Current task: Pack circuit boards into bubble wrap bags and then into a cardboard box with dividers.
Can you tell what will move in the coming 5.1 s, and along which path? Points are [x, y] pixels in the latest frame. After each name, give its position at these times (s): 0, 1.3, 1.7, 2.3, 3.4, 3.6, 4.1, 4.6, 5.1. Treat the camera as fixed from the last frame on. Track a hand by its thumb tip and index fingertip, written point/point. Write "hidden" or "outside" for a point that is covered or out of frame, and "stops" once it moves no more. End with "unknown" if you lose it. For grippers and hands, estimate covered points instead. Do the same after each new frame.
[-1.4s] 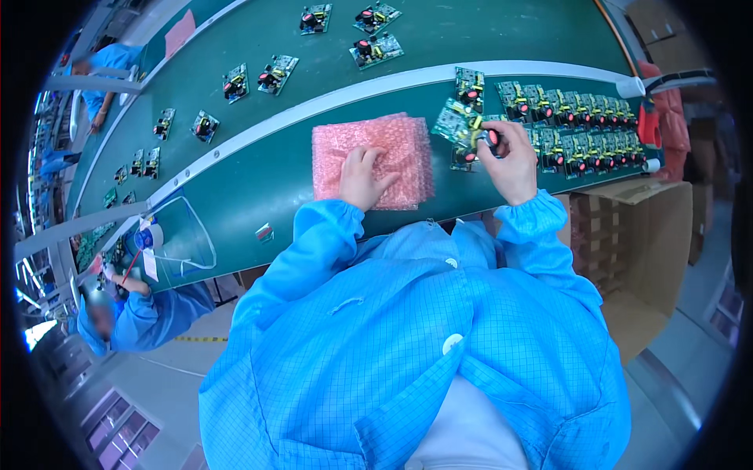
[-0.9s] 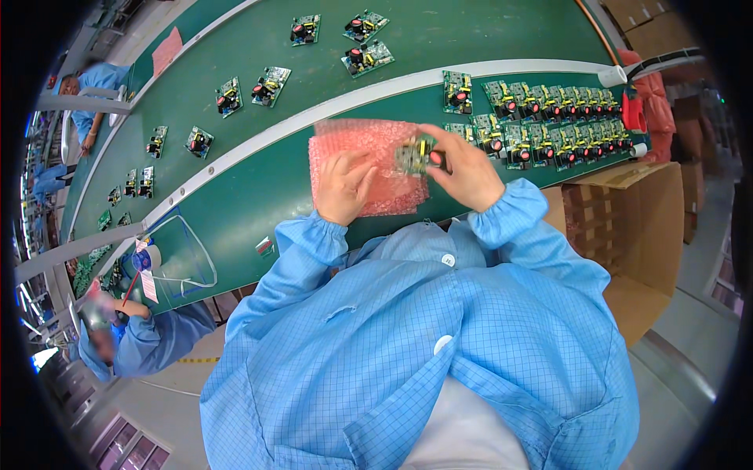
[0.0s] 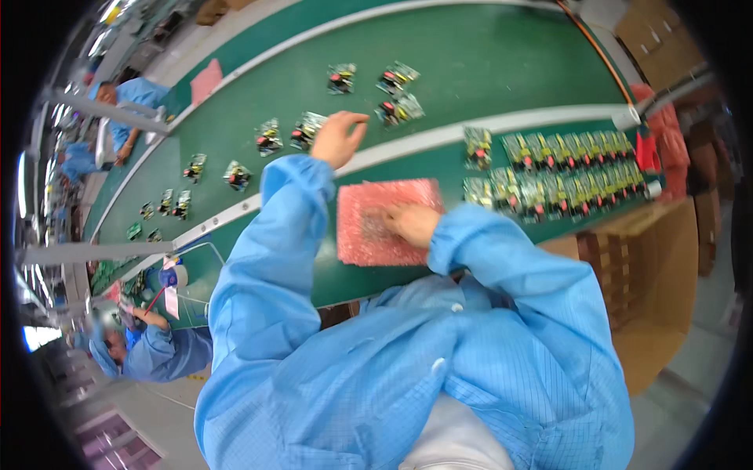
green circuit board: [379, 223] [619, 313] [614, 308] [610, 304] stops
pink bubble wrap bag: [382, 220] [619, 312] [613, 307] stops
green circuit board: [397, 78] [286, 57] [366, 135] [506, 99] [482, 171] [480, 176] [434, 208] [389, 218] [408, 203]
left hand: [364, 127]/[365, 119] [263, 50]/[260, 40] [334, 119]/[313, 121] [463, 77]/[436, 65] [444, 220]/[438, 191] [430, 221]/[428, 208] [400, 211]/[403, 198] [400, 215]/[405, 200] [388, 116]/[388, 109]
right hand: [398, 229]/[388, 224] [612, 315]/[613, 315] [595, 307]/[597, 304] [633, 272]/[641, 271] [498, 188]/[499, 173] [509, 191]/[510, 174] [445, 222]/[439, 178] [439, 222]/[432, 178] [397, 223]/[380, 208]

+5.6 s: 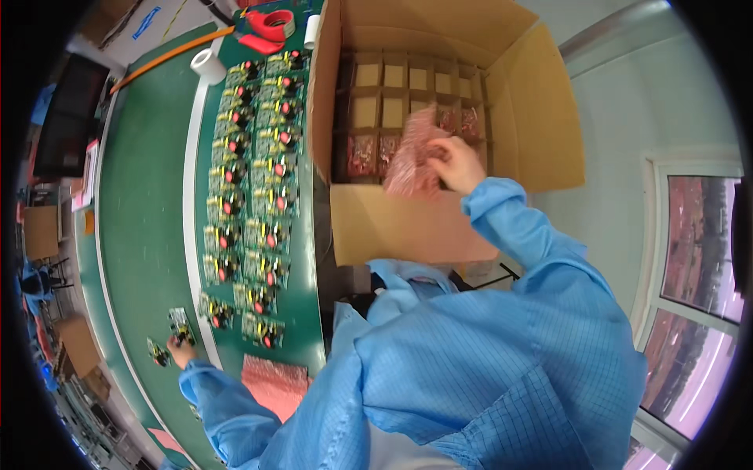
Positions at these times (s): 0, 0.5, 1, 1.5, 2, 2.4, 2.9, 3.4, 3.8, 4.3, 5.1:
green circuit board: [424, 155] [421, 118] hidden hidden hidden hidden hidden hidden hidden hidden hidden
pink bubble wrap bag: [415, 155] [421, 118] hidden hidden hidden hidden hidden hidden hidden hidden hidden
green circuit board: [180, 325] [194, 384] [221, 360] [276, 378] [245, 368] [275, 382] [287, 389] [257, 398] [250, 397] [264, 398] [416, 127]
pink bubble wrap bag: [275, 385] [275, 385] [275, 385] [275, 385] [275, 386] [272, 401] [274, 395] [254, 405] [253, 394] [263, 386] [407, 130]
green circuit board: [158, 351] [158, 351] [158, 351] [158, 351] [158, 351] [158, 351] [158, 351] [158, 351] [158, 351] [158, 351] [150, 394]
left hand: [183, 335]/[171, 332] [161, 373]/[163, 384] [229, 382]/[207, 378] [305, 370]/[265, 371] [275, 385]/[272, 385] [281, 395]/[275, 392] [285, 396]/[280, 394] [271, 411]/[267, 409] [270, 403]/[266, 398] [173, 371]/[167, 365] [146, 396]/[140, 394]
right hand: [430, 162]/[429, 147] [417, 133]/[416, 129] [347, 206]/[334, 204] [300, 382]/[288, 371] [270, 367]/[242, 362] [281, 373]/[261, 381] [297, 378]/[261, 386] [278, 389]/[245, 400] [276, 382]/[241, 387] [282, 393]/[277, 398] [419, 130]/[426, 117]

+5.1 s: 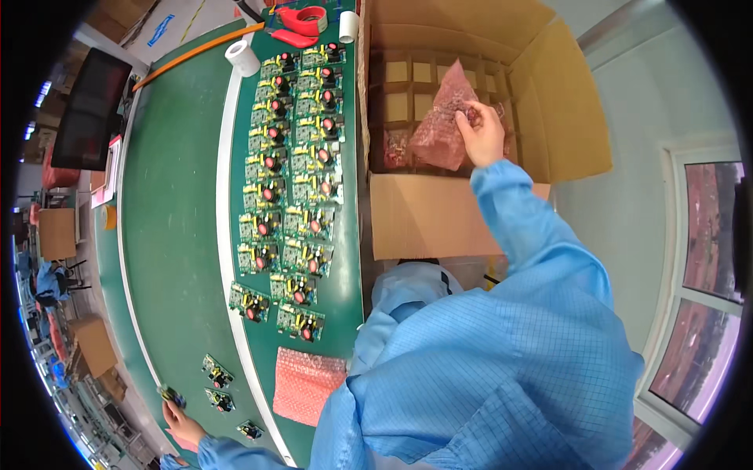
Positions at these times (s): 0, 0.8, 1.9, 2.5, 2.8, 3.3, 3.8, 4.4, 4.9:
green circuit board: [453, 117] [418, 105] hidden hidden hidden hidden [419, 107] stops
pink bubble wrap bag: [445, 120] [418, 105] hidden hidden hidden hidden [419, 107] stops
green circuit board: [172, 397] [241, 412] [277, 383] [292, 408] [311, 424] [316, 410] [454, 126] hidden hidden
pink bubble wrap bag: [308, 385] [308, 385] [305, 397] [298, 416] [306, 418] [313, 401] [445, 127] hidden hidden
green circuit board: [216, 371] [216, 371] [216, 371] [216, 371] [216, 371] [216, 371] [216, 371] [213, 377] [200, 373]
left hand: [168, 400]/[161, 398] [247, 416]/[221, 424] [315, 380]/[308, 380] [311, 393]/[303, 392] [317, 387]/[307, 384] [286, 404]/[285, 397] [295, 412]/[279, 418] [219, 388]/[205, 388] [214, 374]/[202, 378]
right hand: [457, 120]/[463, 107] [418, 105]/[415, 96] [299, 359]/[273, 358] [312, 380]/[275, 396] [324, 376]/[283, 385] [323, 396]/[320, 396] [446, 133]/[448, 114] [376, 123]/[377, 125] [426, 148]/[421, 147]

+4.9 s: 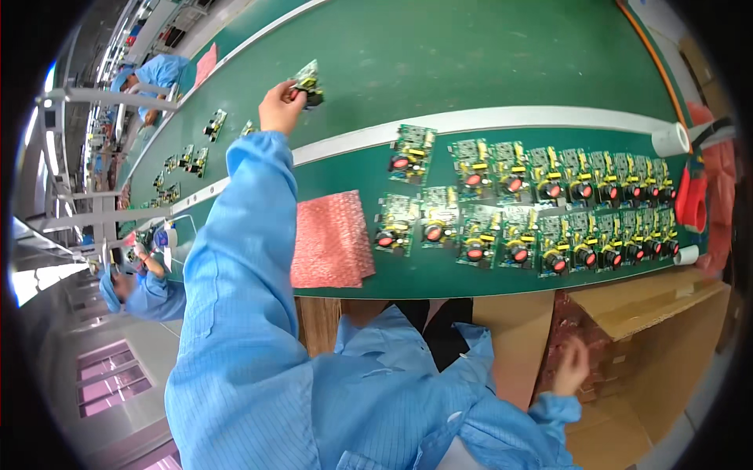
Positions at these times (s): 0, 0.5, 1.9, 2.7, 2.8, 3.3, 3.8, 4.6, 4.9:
green circuit board: [306, 86] [338, 262] [322, 236] [296, 232] [292, 236] [593, 375] [631, 279] hidden hidden
pink bubble wrap bag: [329, 240] [329, 240] [304, 216] [311, 228] [310, 231] [594, 372] [633, 280] hidden hidden
green circuit board: [411, 154] [411, 154] [411, 154] [411, 154] [411, 154] [409, 143] [309, 160] [409, 280] [393, 248]
left hand: [306, 100]/[297, 84] [360, 300]/[367, 264] [295, 235]/[298, 227] [312, 158]/[319, 148] [342, 137]/[350, 127] [387, 143]/[388, 129] [285, 167]/[279, 151] [417, 313]/[429, 278] [386, 297]/[394, 271]
right hand: [574, 345]/[575, 338] [354, 297]/[365, 276] [338, 253]/[320, 210] [315, 235]/[304, 222] [318, 247]/[305, 228] [583, 378]/[598, 376] [631, 273]/[640, 275] [418, 313]/[429, 290] [412, 277]/[424, 263]

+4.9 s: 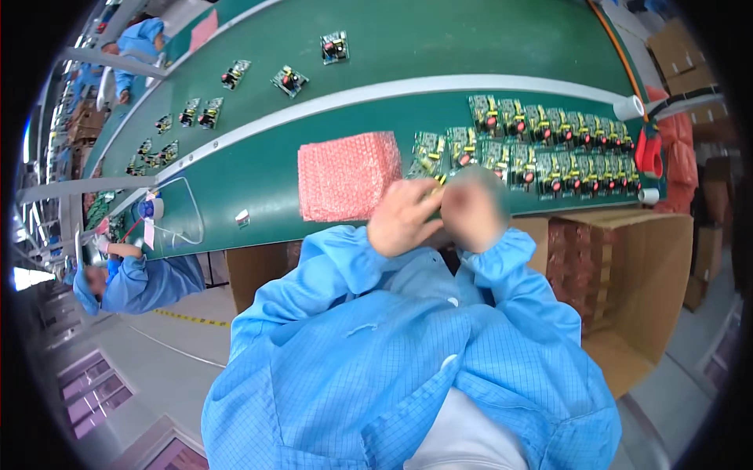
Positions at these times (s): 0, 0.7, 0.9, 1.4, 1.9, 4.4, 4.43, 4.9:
green circuit board: [433, 174] [411, 154] [417, 155] [409, 165] [426, 153] hidden hidden hidden
pink bubble wrap bag: [347, 175] [355, 175] [351, 174] [344, 176] [274, 149] hidden hidden hidden
left hand: [430, 216]/[446, 184] [398, 177]/[389, 169] [383, 176]/[378, 172] [354, 184]/[352, 179] [273, 154]/[268, 150] [392, 148]/[392, 130] [392, 159]/[394, 135] [402, 170]/[403, 144]
right hand: [445, 202]/[453, 190] [437, 175]/[442, 156] [443, 180]/[447, 159] [430, 190]/[434, 168] [454, 190]/[461, 162] [591, 252]/[592, 253] [599, 261]/[603, 257] [581, 277]/[581, 269]

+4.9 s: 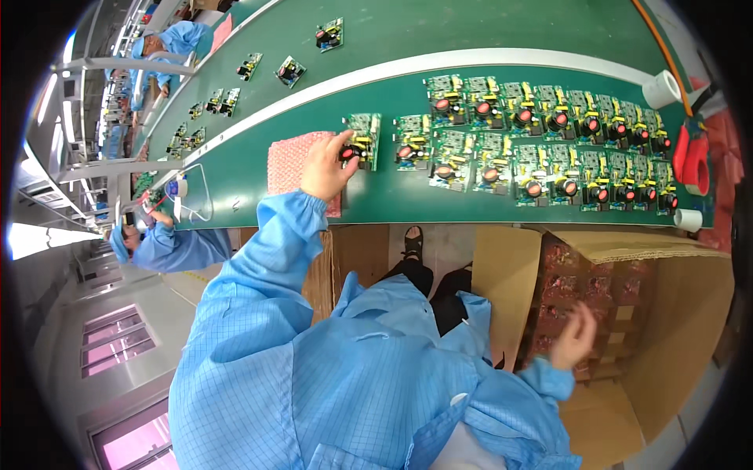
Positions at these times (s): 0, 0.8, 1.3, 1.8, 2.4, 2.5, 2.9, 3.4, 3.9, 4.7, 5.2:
green circuit board: [360, 141] [331, 177] [281, 194] [281, 173] [267, 173] [267, 170] [268, 168] [546, 321] [625, 311] [633, 337] hidden
pink bubble wrap bag: [294, 170] [294, 175] [292, 168] [283, 172] [280, 169] [280, 166] [287, 167] [548, 312] [625, 311] [633, 337] hidden
green circuit board: [329, 35] [329, 35] [329, 35] [329, 35] [329, 35] [329, 35] [329, 35] [348, 22] [312, 75] [381, 204] [361, 164]
left hand: [355, 162]/[353, 135] [332, 191]/[323, 173] [309, 174]/[306, 172] [305, 180]/[303, 177] [304, 180]/[303, 176] [305, 180]/[304, 176] [328, 53]/[332, 40] [347, 20]/[342, 16] [297, 73]/[299, 71] [366, 226]/[382, 177] [343, 205]/[342, 172]
right hand: [578, 313]/[581, 303] [381, 197]/[389, 178] [345, 198]/[321, 158] [343, 182]/[323, 147] [329, 188]/[313, 147] [328, 190]/[313, 148] [307, 172]/[294, 163] [532, 329]/[555, 321] [616, 307]/[619, 308] [374, 242]/[385, 225] [376, 194]/[387, 184]

